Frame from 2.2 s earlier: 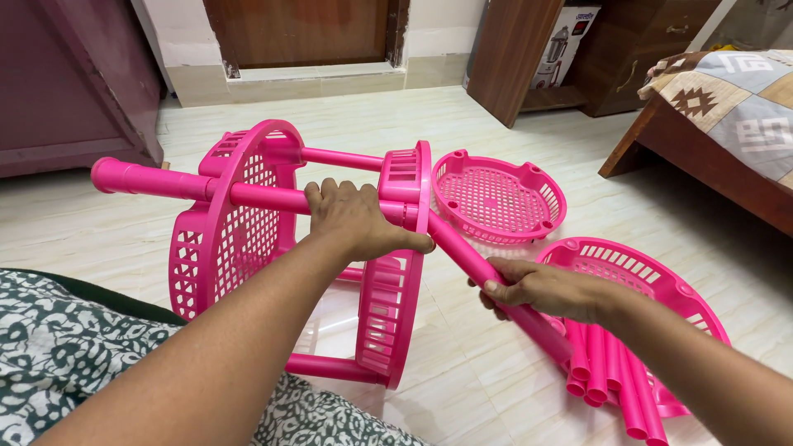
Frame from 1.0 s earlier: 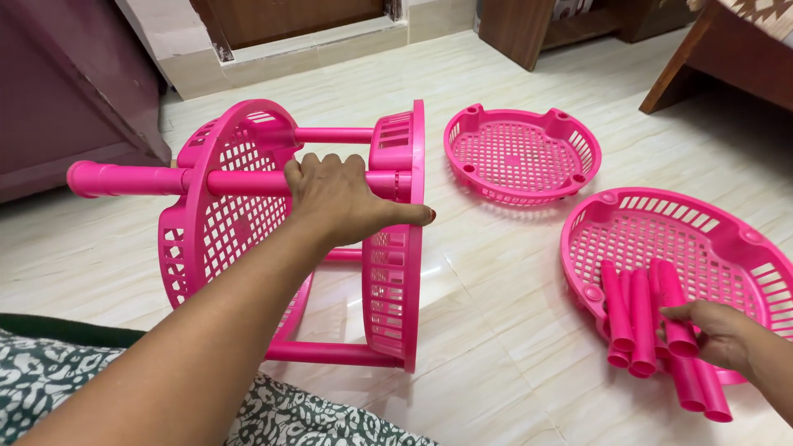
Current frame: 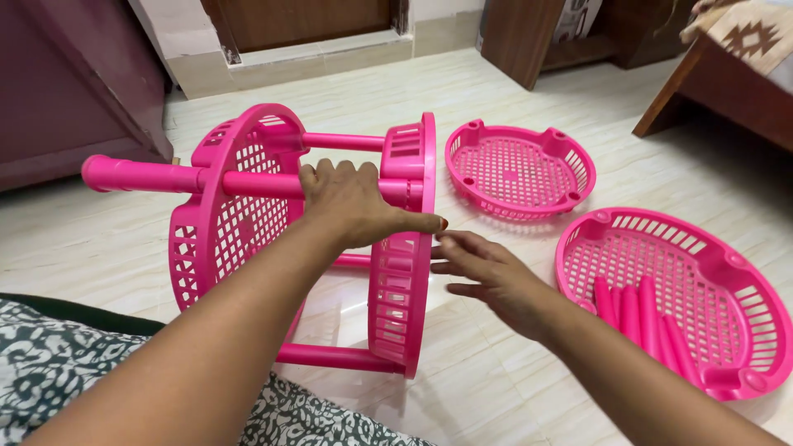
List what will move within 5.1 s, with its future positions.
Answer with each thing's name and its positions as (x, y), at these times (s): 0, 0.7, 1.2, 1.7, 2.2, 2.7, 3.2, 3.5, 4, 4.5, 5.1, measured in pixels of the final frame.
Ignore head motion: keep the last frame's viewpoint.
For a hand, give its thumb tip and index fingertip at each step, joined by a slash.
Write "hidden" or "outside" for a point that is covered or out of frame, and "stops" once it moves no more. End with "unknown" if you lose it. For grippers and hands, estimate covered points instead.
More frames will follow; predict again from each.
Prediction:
pink perforated basket tray: (404, 248) (414, 272) (414, 270) (416, 258) (416, 261) (411, 260) (419, 275) (423, 272) (420, 266) (427, 267) (440, 266)
pink rack base basket with legs: (238, 217) (227, 236) (224, 233) (222, 235) (220, 235) (218, 233) (228, 221) (240, 192) (231, 234) (245, 203) (256, 210)
pink plastic tube: (301, 187) (308, 195) (310, 195) (306, 212) (304, 214) (306, 210) (312, 207) (406, 203) (322, 190) (328, 188) (342, 190)
left hand: (438, 234)/(369, 186) (407, 221)/(386, 187) (408, 253)/(384, 198) (403, 273)/(357, 225) (404, 277)/(353, 229) (390, 262)/(376, 219) (375, 231)/(371, 227) (385, 244)/(379, 233) (363, 190)/(368, 178) (376, 208)/(379, 192) (386, 207)/(388, 190)
right hand: (447, 249)/(436, 241) (422, 233)/(420, 242) (427, 232)/(423, 242) (428, 237)/(429, 238) (432, 239)/(432, 240) (431, 219)/(420, 229) (429, 224)/(426, 237) (435, 223)/(429, 238) (430, 207)/(426, 227) (438, 208)/(434, 225) (450, 209)/(447, 222)

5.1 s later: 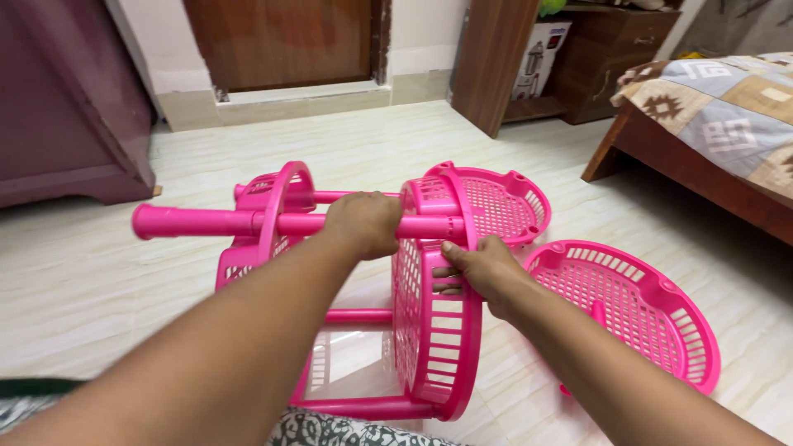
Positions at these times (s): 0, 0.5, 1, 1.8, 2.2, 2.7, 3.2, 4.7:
pink perforated basket tray: (435, 295) (432, 296) (432, 300) (433, 294) (437, 282) (432, 276) (436, 286) (433, 298)
pink rack base basket with legs: (266, 242) (261, 245) (255, 256) (267, 214) (264, 265) (273, 248) (269, 259) (260, 225)
pink plastic tube: (347, 225) (342, 228) (335, 229) (399, 228) (346, 202) (367, 161) (353, 184) (312, 201)
left hand: (387, 242)/(387, 226) (389, 246)/(388, 223) (377, 241)/(376, 225) (384, 256)/(378, 248) (371, 258)/(391, 219) (368, 332)/(356, 311) (382, 247)/(382, 241) (375, 240)/(371, 226)
right hand: (444, 244)/(440, 256) (439, 247)/(438, 260) (436, 247)/(436, 259) (449, 253)/(441, 264) (447, 365)/(444, 356) (445, 249)/(438, 257) (449, 264)/(442, 265) (446, 255)/(440, 265)

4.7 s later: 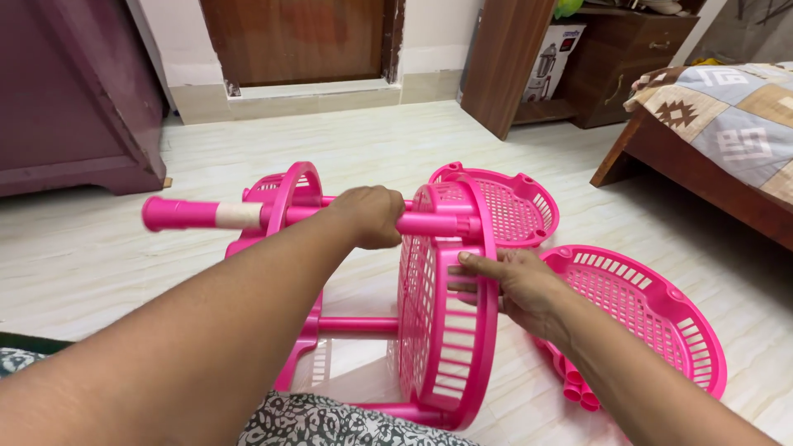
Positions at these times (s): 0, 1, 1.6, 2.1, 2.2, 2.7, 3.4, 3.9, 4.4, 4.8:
pink perforated basket tray: (446, 302) (431, 257) (439, 286) (439, 291) (438, 292) (439, 290) (441, 300) (429, 289) (430, 281) (431, 282)
pink rack base basket with legs: (279, 223) (277, 247) (277, 258) (278, 240) (275, 222) (276, 251) (271, 233) (260, 263) (287, 238) (266, 255)
pink plastic tube: (330, 201) (355, 216) (357, 255) (360, 292) (353, 289) (354, 300) (355, 315) (351, 323) (352, 352) (352, 376)
left hand: (390, 242)/(387, 228) (373, 350)/(362, 322) (391, 291)/(388, 278) (392, 284)/(384, 277) (397, 293)/(388, 286) (387, 276)/(389, 267) (379, 253)/(377, 247) (372, 268)/(394, 226) (384, 354)/(369, 326) (386, 319)/(379, 294)
right hand: (461, 260)/(454, 270) (454, 281)/(442, 266) (449, 300)/(447, 259) (456, 287)/(449, 245) (456, 288)/(449, 245) (457, 283)/(453, 253) (461, 268)/(462, 247) (428, 345)/(416, 336) (432, 252)/(429, 254) (434, 321)/(443, 282)

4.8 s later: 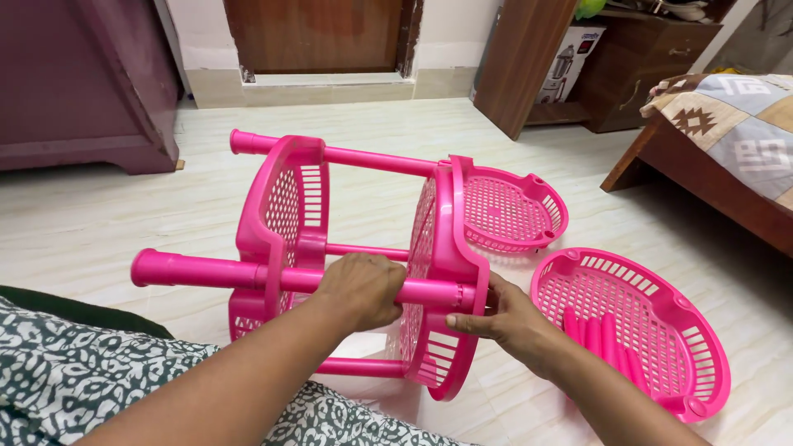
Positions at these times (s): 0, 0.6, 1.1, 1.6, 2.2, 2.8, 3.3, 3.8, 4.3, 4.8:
pink perforated basket tray: (444, 278) (447, 289) (447, 269) (455, 275) (488, 311) (516, 265) (527, 195) (516, 223) (500, 228) (497, 218)
pink rack base basket with legs: (280, 242) (276, 244) (276, 234) (296, 228) (294, 233) (249, 264) (337, 250) (343, 259) (343, 257) (344, 245)
pink plastic tube: (359, 367) (351, 378) (356, 367) (352, 351) (363, 316) (315, 225) (341, 181) (308, 194) (301, 189) (318, 179)
left hand: (396, 313)/(389, 287) (383, 294)/(386, 279) (385, 261)/(385, 251) (375, 355)/(384, 300) (402, 345)/(386, 322) (359, 232)/(336, 231) (381, 174)/(360, 184) (344, 168)/(336, 177) (334, 159)/(325, 170) (355, 159)/(341, 170)
right hand: (445, 317)/(455, 279) (465, 305)/(470, 274) (454, 337)/(454, 314) (477, 247)/(470, 256) (528, 228)/(522, 233) (518, 244)/(516, 239) (530, 222)/(532, 214) (519, 253)/(522, 251) (502, 263)/(504, 260) (490, 260)/(491, 253)

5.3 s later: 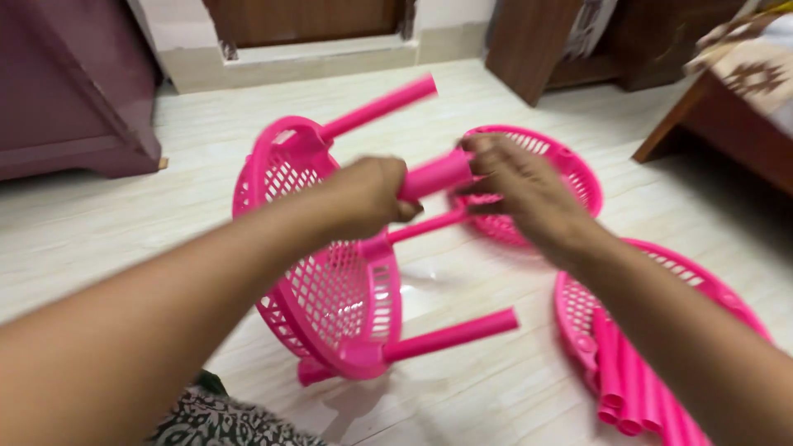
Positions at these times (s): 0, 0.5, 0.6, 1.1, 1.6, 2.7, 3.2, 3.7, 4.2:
pink rack base basket with legs: (322, 260) (364, 297) (381, 299) (404, 254) (397, 264) stops
pink plastic tube: (396, 190) (468, 292) (484, 294) (524, 275) (510, 254) (511, 257) (511, 259) (512, 260) (514, 269)
left hand: (417, 216)/(400, 197) (380, 287)/(396, 201) (388, 282)/(395, 198) (368, 278)/(367, 253) (364, 270)/(356, 250) (363, 269)/(352, 254) (356, 268)/(354, 254) (362, 269)/(356, 254) (364, 271)/(359, 255)
right hand: (488, 149)/(462, 158) (539, 274)/(527, 260) (556, 282)/(543, 269) (597, 277)/(583, 268) (516, 280)/(525, 258) (530, 283)/(544, 275) (532, 292)/(548, 284) (526, 284)/(537, 265) (529, 286)/(537, 273)

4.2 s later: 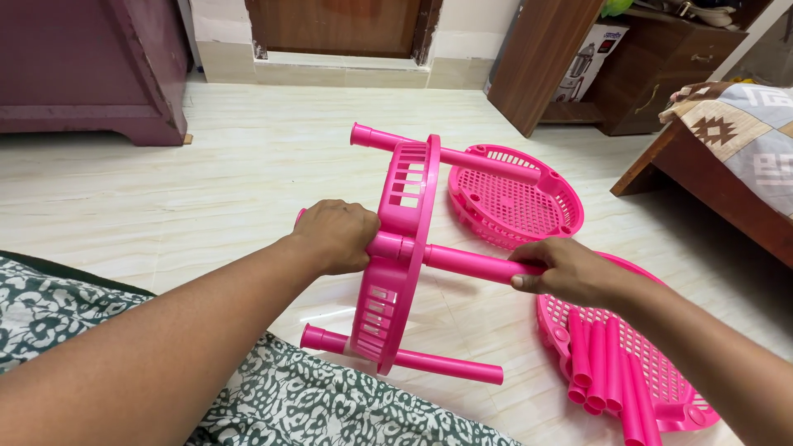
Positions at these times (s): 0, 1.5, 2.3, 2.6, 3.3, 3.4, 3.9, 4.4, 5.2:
pink rack base basket with legs: (395, 256) (398, 252) (397, 251) (396, 251) (397, 252) (398, 253) (399, 254) (394, 277) (410, 240)
pink plastic tube: (492, 269) (502, 269) (526, 296) (619, 321) (651, 370) (657, 375) (635, 361) stops
left hand: (361, 258)/(356, 243) (365, 255)/(357, 242) (367, 256)/(356, 244) (366, 258)/(352, 248) (358, 259)/(352, 255) (359, 261)/(353, 255) (363, 263)/(357, 255) (369, 238)/(358, 229) (363, 328)/(353, 280)
right hand: (504, 283)/(510, 275) (515, 296)/(516, 267) (523, 330)/(524, 311) (594, 357)/(591, 363) (644, 426)/(638, 431) (652, 425)/(648, 429) (609, 409)/(618, 385) (467, 424)/(460, 399) (469, 354)/(466, 341)

